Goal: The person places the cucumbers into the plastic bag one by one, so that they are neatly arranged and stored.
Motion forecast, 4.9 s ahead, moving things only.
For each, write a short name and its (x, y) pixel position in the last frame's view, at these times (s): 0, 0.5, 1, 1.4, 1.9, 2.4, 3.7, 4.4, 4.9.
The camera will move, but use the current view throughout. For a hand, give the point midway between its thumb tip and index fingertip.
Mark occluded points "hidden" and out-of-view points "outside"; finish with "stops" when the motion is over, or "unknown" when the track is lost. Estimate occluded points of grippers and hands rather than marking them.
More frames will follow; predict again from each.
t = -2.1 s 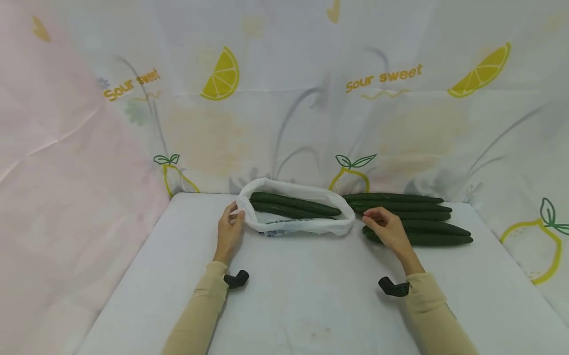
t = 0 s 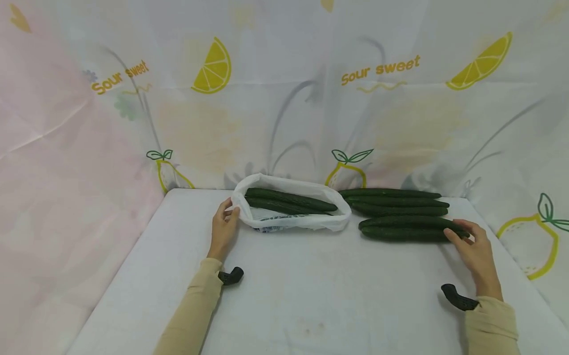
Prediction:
long dark green cucumber: (413, 235) (415, 233) (415, 236) (418, 238) (418, 241) (418, 242) (424, 233) (415, 224) (407, 221)
right hand: (447, 224) (456, 234) (453, 239) (450, 247) (450, 250) (450, 248) (463, 240) (456, 232) (448, 226)

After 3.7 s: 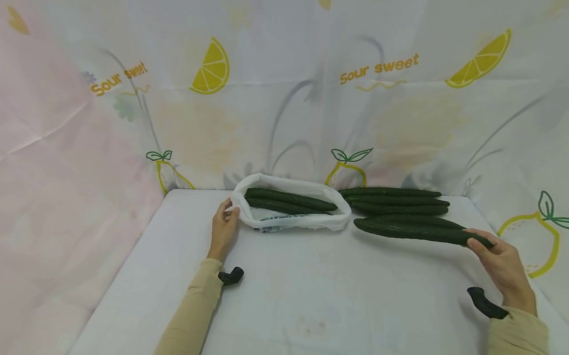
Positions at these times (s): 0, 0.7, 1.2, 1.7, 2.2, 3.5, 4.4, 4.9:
long dark green cucumber: (422, 233) (414, 222) (406, 219) (398, 213) (388, 209) (358, 206) (340, 204) (331, 203)
right hand: (463, 239) (456, 230) (448, 225) (437, 220) (423, 215) (389, 210) (371, 206) (361, 203)

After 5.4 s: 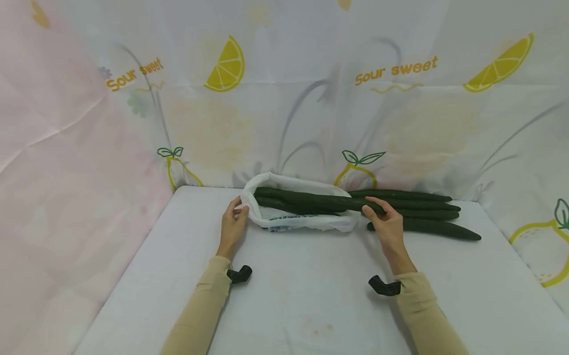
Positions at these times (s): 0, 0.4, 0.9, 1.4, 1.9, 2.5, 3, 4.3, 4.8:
long dark green cucumber: (332, 203) (324, 201) (314, 201) (308, 198) (303, 196) (301, 196) (300, 199) (294, 207) (295, 211)
right hand: (361, 203) (354, 200) (344, 198) (336, 195) (329, 192) (324, 191) (324, 196) (316, 214) (316, 220)

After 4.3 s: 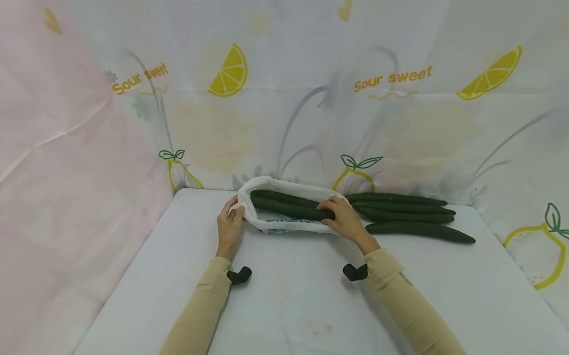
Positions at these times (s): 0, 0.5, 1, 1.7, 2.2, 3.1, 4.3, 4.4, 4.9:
long dark green cucumber: (293, 209) (294, 213) (295, 222) stops
right hand: (315, 216) (315, 222) (315, 230) (319, 228) (340, 227) (382, 233) (448, 233) (453, 234) (462, 235)

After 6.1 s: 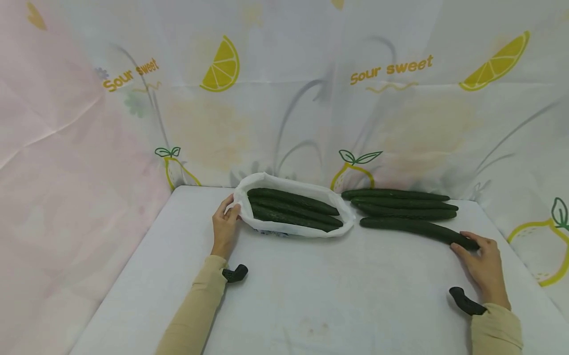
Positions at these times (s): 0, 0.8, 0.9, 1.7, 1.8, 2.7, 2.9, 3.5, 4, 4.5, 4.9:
curved dark green cucumber: (421, 228) (421, 232) (421, 232) (427, 226) (428, 225) (427, 210) (426, 208) (415, 203) (400, 201) (387, 199) (377, 198)
right hand: (457, 239) (454, 243) (455, 242) (465, 235) (467, 234) (473, 220) (470, 217) (458, 212) (441, 209) (424, 207) (413, 206)

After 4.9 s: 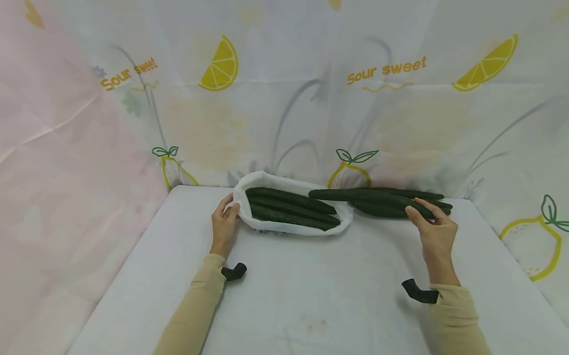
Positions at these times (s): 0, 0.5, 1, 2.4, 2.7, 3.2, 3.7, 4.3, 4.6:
curved dark green cucumber: (373, 196) (356, 198) (346, 198) (313, 195) (310, 194) (303, 194) (300, 196) (294, 195) (293, 196)
right hand: (409, 204) (387, 204) (375, 203) (347, 198) (343, 197) (331, 196) (326, 195) (315, 194) (313, 197)

